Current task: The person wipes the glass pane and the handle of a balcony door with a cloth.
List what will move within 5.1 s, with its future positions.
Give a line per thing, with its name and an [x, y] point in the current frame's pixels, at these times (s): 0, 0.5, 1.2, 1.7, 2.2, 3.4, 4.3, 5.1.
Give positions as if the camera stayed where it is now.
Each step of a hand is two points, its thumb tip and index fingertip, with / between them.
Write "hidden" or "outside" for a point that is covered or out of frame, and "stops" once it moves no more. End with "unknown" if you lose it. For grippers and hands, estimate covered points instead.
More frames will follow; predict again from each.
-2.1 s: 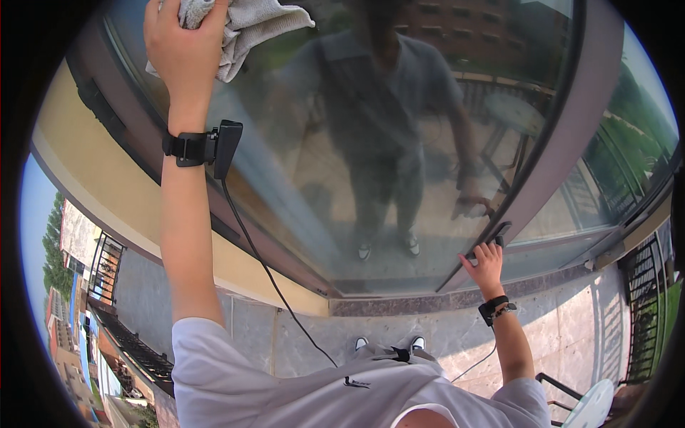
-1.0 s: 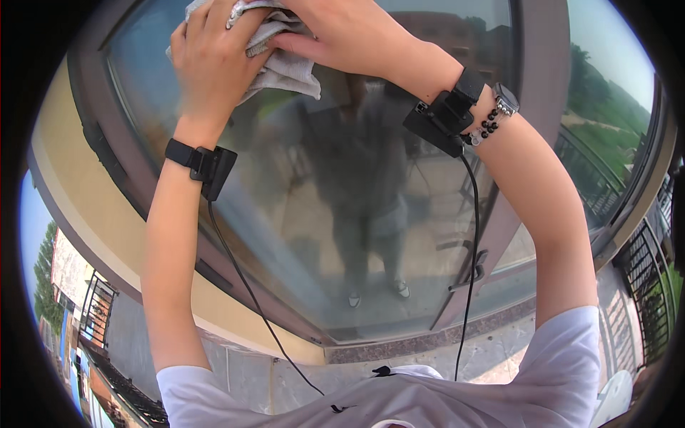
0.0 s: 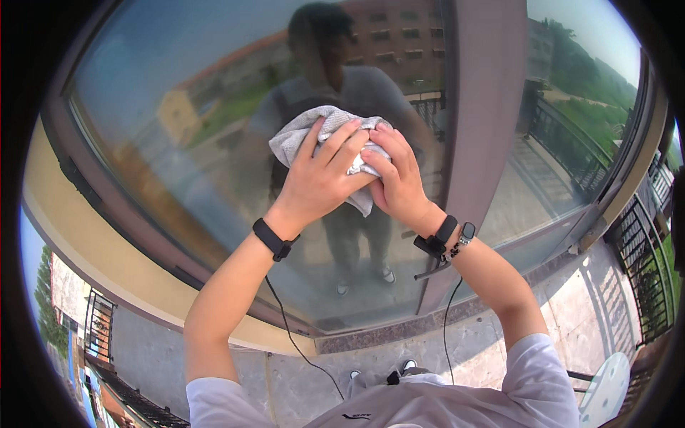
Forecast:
light grey cloth: [330, 152] [279, 103] [337, 43] [404, 89] outside [108, 29] [71, 96] outside
left hand: [357, 166]/[358, 163] [305, 122]/[306, 98] [364, 58]/[364, 44] [425, 107]/[431, 108] outside [149, 8]/outside [98, 98]/[76, 89] outside
right hand: [362, 164]/[357, 148] [304, 125]/[295, 110] [379, 57]/[377, 26] [437, 112]/[430, 85] outside unknown

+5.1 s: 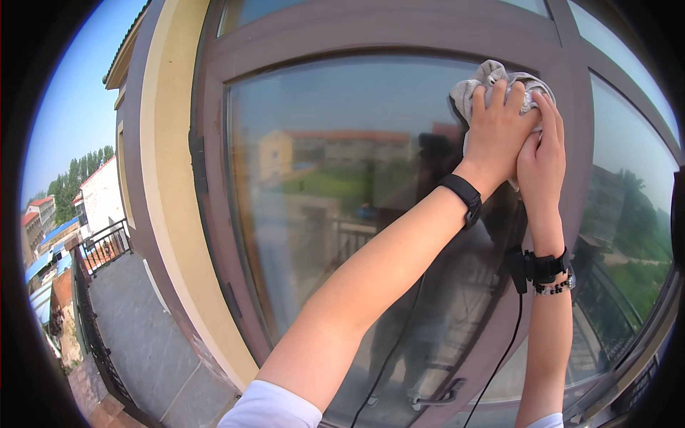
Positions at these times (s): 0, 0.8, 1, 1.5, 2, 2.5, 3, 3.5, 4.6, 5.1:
light grey cloth: [503, 105] [494, 164] [515, 179] [468, 278] [477, 246] [450, 307] [433, 336] [398, 317] [378, 313] [357, 378]
left hand: [528, 125]/[536, 101] [499, 192]/[510, 181] [527, 153]/[537, 131] [471, 291]/[476, 290] [484, 270]/[491, 268] [455, 325]/[460, 326] [435, 355]/[441, 350] [405, 337]/[406, 338] [382, 330]/[387, 326] [356, 393]/[360, 382]
right hand: [540, 128]/[533, 89] [505, 202]/[517, 163] [528, 154]/[533, 120] [471, 310]/[487, 281] [485, 276]/[498, 250] [452, 334]/[464, 313] [431, 360]/[443, 343] [403, 342]/[410, 322] [381, 332]/[385, 314] [363, 393]/[360, 380]

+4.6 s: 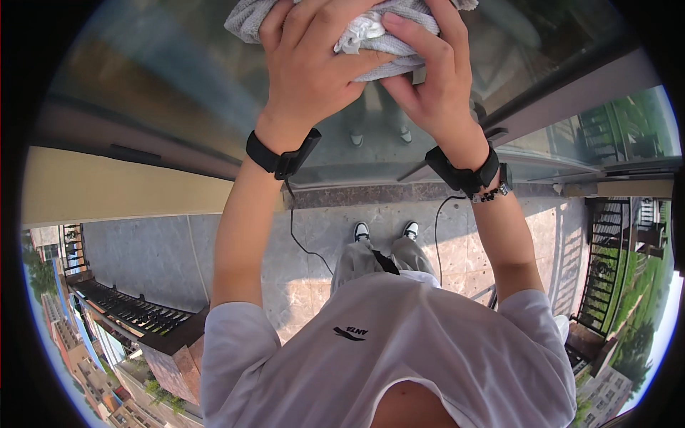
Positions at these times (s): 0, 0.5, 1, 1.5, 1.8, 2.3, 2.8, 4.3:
light grey cloth: [359, 29] [343, 139] [418, 45] [381, 145] [423, 101] [437, 126] [491, 100] hidden
left hand: [373, 59]/[385, 51] [350, 158]/[350, 143] [375, 3]/outside [382, 163]/[388, 159] [433, 127]/[433, 129] [436, 147]/[441, 145] [480, 119]/[481, 125] unknown
right hand: [374, 65]/[384, 26] [360, 158]/[351, 143] [460, 20]/outside [391, 181]/[397, 149] [436, 148]/[455, 107] [454, 151]/[456, 132] [499, 146]/[518, 118] unknown

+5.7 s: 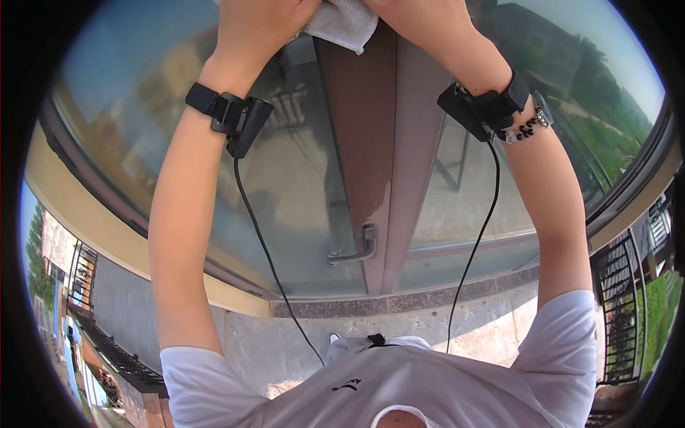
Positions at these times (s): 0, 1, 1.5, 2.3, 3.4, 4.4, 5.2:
light grey cloth: [337, 21] [363, 97] [366, 226] [343, 209] [369, 258] [337, 255] [382, 270]
left hand: outside [343, 41]/[370, 19] [377, 240]/[381, 232] [352, 220]/[355, 217] [362, 274]/[373, 261] [346, 272]/[337, 261] [388, 271]/[375, 266]
right hand: outside [384, 40]/[374, 4] [388, 242]/[383, 229] [376, 223]/[362, 213] [407, 249]/[402, 245] [372, 260]/[368, 253] [386, 261]/[369, 259]

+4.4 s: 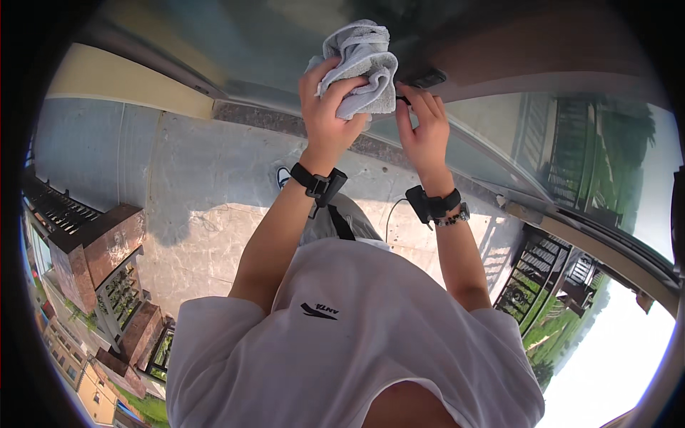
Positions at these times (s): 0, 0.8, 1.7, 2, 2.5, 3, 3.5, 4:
light grey cloth: [359, 71] [399, 116] [416, 95] [440, 130] [416, 145] [416, 119] [393, 49] [273, 76]
left hand: [358, 98]/[357, 79] [406, 122]/[391, 106] [424, 107]/[419, 89] [440, 132]/[436, 111] [424, 149]/[413, 135] [419, 122]/[408, 110] [392, 84]/[389, 65] [285, 80]/[271, 69]
right hand: [402, 100]/[402, 89] [418, 112]/[399, 98] [476, 93]/[477, 69] [473, 88]/[470, 63] [483, 100]/[476, 75] [490, 97]/[484, 70] [490, 97]/[491, 66] [512, 73]/[501, 73]

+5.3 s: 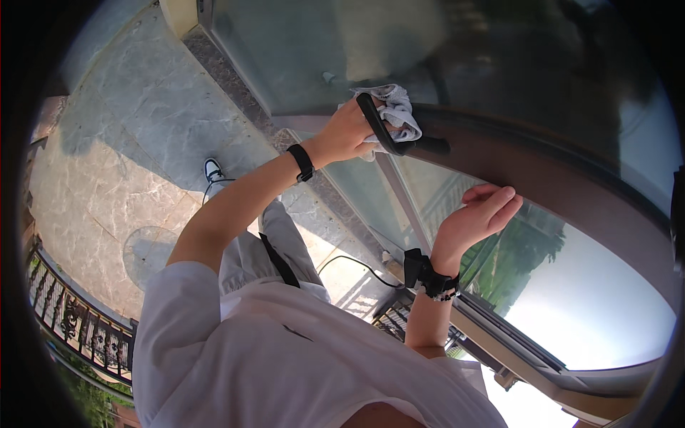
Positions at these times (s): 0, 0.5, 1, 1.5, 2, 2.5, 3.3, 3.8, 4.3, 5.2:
light grey cloth: [387, 116] [380, 120] [319, 168] [406, 167] [380, 191] [388, 147] [392, 182] [365, 141] [357, 133] [353, 133]
left hand: [377, 137]/[396, 126] [367, 132]/[385, 122] [306, 187]/[322, 174] [399, 192]/[416, 170] [380, 205]/[388, 187] [381, 141]/[402, 123] [375, 201]/[399, 200] [362, 146]/[354, 127] [367, 141]/[356, 123] [360, 140]/[348, 125]
right hand: [514, 188]/[496, 185] [516, 188]/[494, 191] [515, 192]/[497, 187] [495, 190]/[486, 181] [490, 195]/[478, 183] [493, 188]/[484, 176] [508, 185]/[496, 181] [514, 195]/[498, 191] [522, 194]/[502, 198] [508, 189]/[510, 175]

